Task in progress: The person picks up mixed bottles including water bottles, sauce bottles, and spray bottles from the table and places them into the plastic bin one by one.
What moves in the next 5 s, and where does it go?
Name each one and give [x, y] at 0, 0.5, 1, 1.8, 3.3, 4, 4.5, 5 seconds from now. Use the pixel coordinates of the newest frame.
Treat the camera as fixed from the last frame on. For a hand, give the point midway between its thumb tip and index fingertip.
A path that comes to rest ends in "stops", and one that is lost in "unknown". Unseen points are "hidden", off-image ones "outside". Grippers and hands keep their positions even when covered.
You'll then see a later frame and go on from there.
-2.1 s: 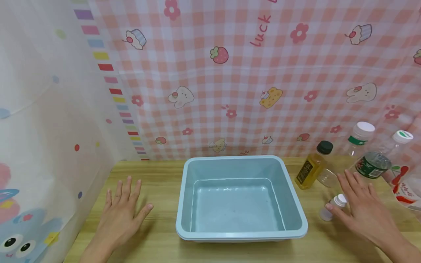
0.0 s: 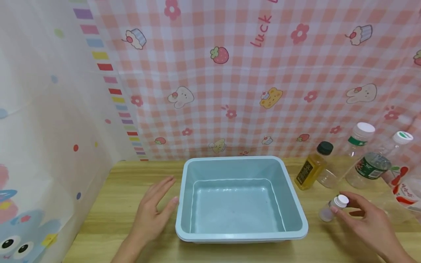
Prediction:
small translucent bottle with white cap: [334, 208] [333, 208] [333, 208] [335, 203] [316, 166] [288, 155] [266, 149] [244, 144]
right hand: [328, 197] [330, 197] [329, 197] [334, 192] [318, 157] [287, 148] [262, 141] [241, 135]

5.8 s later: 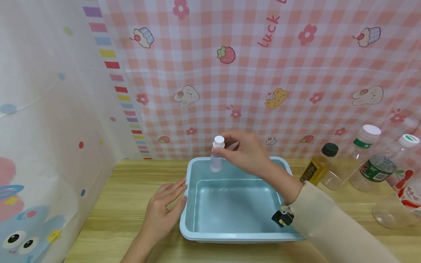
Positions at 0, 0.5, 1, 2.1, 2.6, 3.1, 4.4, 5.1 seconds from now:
small translucent bottle with white cap: [218, 154] [212, 164] [210, 176] [211, 188] stops
right hand: [213, 146] [207, 157] [205, 170] [207, 182] [208, 182] [209, 176] [251, 152] [286, 151]

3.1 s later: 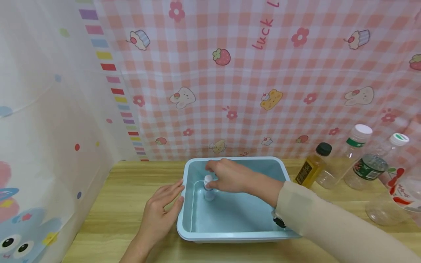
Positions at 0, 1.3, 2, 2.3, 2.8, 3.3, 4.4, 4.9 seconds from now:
right hand: [206, 177] [247, 152] [282, 151] [294, 149] [304, 146] [309, 147] [311, 151] [311, 152]

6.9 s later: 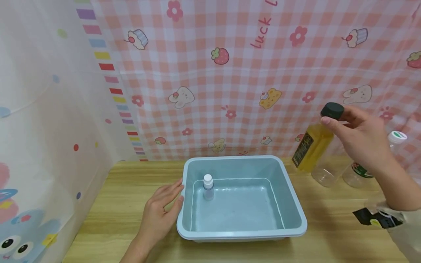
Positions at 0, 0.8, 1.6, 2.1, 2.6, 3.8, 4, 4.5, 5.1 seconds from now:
yellow oil bottle with dark cap: [316, 141] [293, 136] [260, 148] [248, 158] [239, 171] [235, 181] stops
right hand: [318, 119] [293, 112] [256, 127] [243, 141] [234, 156] [231, 170] [231, 170] [234, 165] [250, 149]

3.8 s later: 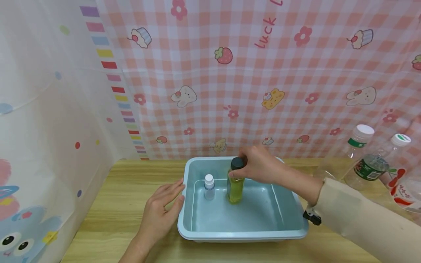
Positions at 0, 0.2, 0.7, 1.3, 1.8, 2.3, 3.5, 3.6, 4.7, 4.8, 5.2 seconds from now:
right hand: [233, 171] [233, 170] [235, 165] [252, 149] [274, 146] [295, 146] [344, 126] [348, 125] [350, 133] stops

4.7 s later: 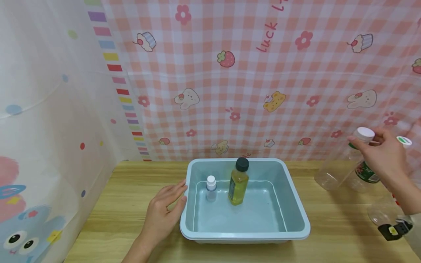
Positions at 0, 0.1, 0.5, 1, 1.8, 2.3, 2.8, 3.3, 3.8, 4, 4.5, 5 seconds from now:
clear bottle with white cap and green neck band: [343, 161] [343, 162] [340, 163] [338, 161] [339, 153] [336, 144] [332, 138] [322, 137] [304, 144] [295, 149] [279, 167] [269, 176]
right hand: [351, 135] [351, 135] [351, 137] [348, 135] [353, 123] [356, 113] [354, 102] [344, 98] [328, 107] [319, 112] [291, 134] [274, 150]

